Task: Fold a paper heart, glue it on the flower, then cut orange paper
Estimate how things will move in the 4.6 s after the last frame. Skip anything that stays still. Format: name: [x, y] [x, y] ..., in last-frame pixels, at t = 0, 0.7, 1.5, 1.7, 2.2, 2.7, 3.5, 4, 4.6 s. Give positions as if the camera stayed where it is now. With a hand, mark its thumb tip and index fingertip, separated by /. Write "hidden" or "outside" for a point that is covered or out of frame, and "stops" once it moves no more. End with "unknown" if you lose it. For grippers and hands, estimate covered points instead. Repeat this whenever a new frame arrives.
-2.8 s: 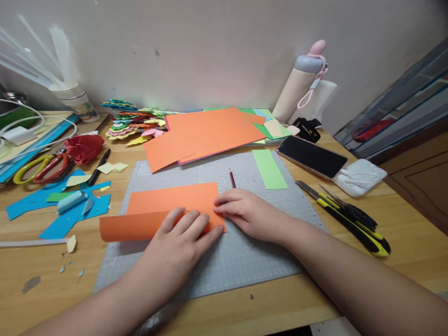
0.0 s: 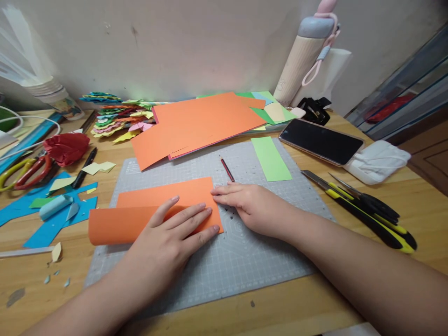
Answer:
folded orange paper sheet: [160, 211] [159, 212] [158, 210] [156, 211] [157, 211] [159, 221] [156, 229] [160, 224] [163, 237]
left hand: [194, 238]/[218, 230] [195, 239]/[218, 230] [209, 254]/[227, 238] [216, 259]/[224, 238] [214, 258]/[213, 250] [169, 273]/[174, 270] [81, 276]/[83, 289] [129, 242]/[122, 238] [142, 263]/[137, 247]
right hand: [236, 203]/[210, 202] [236, 206]/[211, 209] [223, 213]/[220, 216] [217, 219]/[222, 223] [216, 220]/[222, 226] [216, 221]/[221, 224] [215, 222]/[223, 231] [205, 208]/[208, 215] [152, 246]/[161, 244]

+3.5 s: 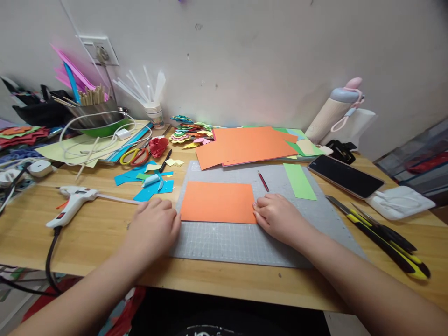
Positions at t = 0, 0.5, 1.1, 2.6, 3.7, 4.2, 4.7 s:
folded orange paper sheet: [218, 203] [219, 201] [220, 210] stops
left hand: [180, 215]/[175, 225] [198, 208]/[193, 205] [206, 222]/[203, 212] [195, 213]/[195, 208] [198, 217]/[195, 208] stops
right hand: [257, 210]/[260, 219] [253, 197]/[251, 204] [213, 214]/[218, 214] [206, 214]/[210, 217] [206, 213]/[211, 217] [200, 250]/[194, 236] [188, 262]/[183, 245]

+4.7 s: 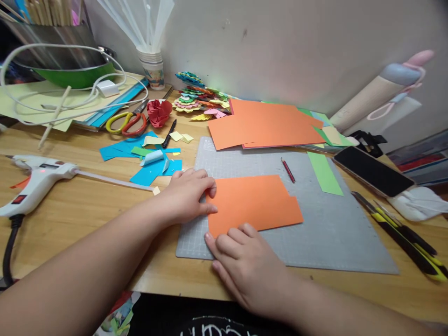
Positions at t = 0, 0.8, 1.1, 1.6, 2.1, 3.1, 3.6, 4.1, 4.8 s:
folded orange paper sheet: [251, 204] [251, 203] [250, 204] [251, 203] [248, 195] [239, 248] [247, 242] [261, 252] [269, 229]
left hand: [216, 209]/[211, 198] [216, 205]/[209, 196] [216, 204]/[209, 196] [216, 203]/[212, 198] [244, 220]/[247, 219] [262, 195]/[258, 202] [269, 197]/[265, 202] [284, 193]/[278, 197] [252, 197]/[250, 198]
right hand: [215, 268]/[203, 244] [283, 241]/[261, 229] [312, 234]/[290, 224] [318, 224]/[303, 210] [280, 223]/[270, 209] [273, 197]/[276, 200] [289, 187]/[280, 189] [287, 194]/[290, 200] [301, 175]/[299, 185]

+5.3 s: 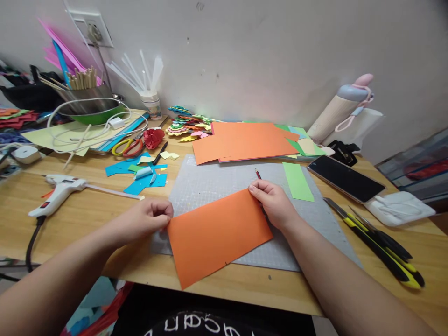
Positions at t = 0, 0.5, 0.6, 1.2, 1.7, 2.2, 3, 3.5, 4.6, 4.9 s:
folded orange paper sheet: [218, 234] [220, 220] [212, 217] [230, 253] [202, 239] [202, 213] [211, 235] [212, 240] [217, 220] [210, 209]
left hand: [167, 223]/[164, 226] [198, 199]/[194, 202] [200, 198]/[194, 204] [227, 219]/[221, 226] [198, 209]/[190, 218] unknown
right hand: [249, 186]/[255, 195] [257, 183]/[255, 190] [254, 187]/[252, 186] [241, 220]/[239, 225] [252, 215]/[250, 218] [247, 190]/[240, 195] [245, 190]/[246, 195] [241, 194]/[247, 202] [259, 182]/[261, 189] [263, 173]/[254, 185]

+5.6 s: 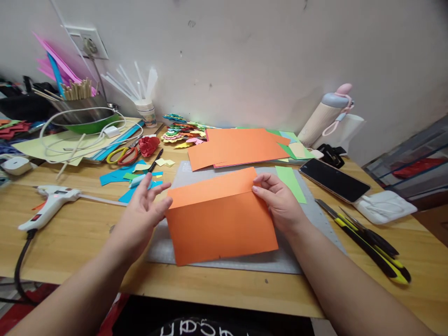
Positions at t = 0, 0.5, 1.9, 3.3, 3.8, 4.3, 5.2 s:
folded orange paper sheet: [219, 219] [217, 204] [202, 251] [204, 268] [206, 245] [218, 249] [219, 250]
left hand: [172, 195]/[150, 173] [193, 184]/[195, 183] [200, 233]/[192, 237] [199, 240]/[192, 244] [205, 219]/[200, 221] [232, 209]/[226, 211] [212, 221]/[206, 226]
right hand: [253, 188]/[257, 183] [246, 190]/[238, 183] [243, 217]/[233, 212] [248, 230]/[255, 237] [232, 206]/[235, 210] [237, 202]/[242, 208] [240, 202]/[244, 207]

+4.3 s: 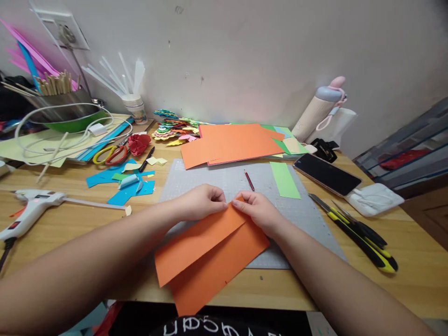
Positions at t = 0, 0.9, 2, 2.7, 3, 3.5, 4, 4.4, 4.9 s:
folded orange paper sheet: [212, 250] [213, 251] [204, 201] [207, 207] stops
left hand: [226, 209]/[220, 211] [206, 222]/[200, 227] [139, 243]/[151, 238] [194, 236]/[205, 236] [196, 235]/[202, 237] [196, 235]/[204, 238] [195, 234]/[204, 238] [205, 235]/[221, 230] [198, 240]/[215, 234]
right hand: [231, 201]/[236, 207] [234, 201]/[238, 206] [263, 198]/[261, 198] [222, 240]/[212, 236] [223, 240]/[209, 233] [256, 230]/[237, 228] [280, 221]/[261, 222] [250, 242]/[235, 229] [252, 240]/[237, 229]

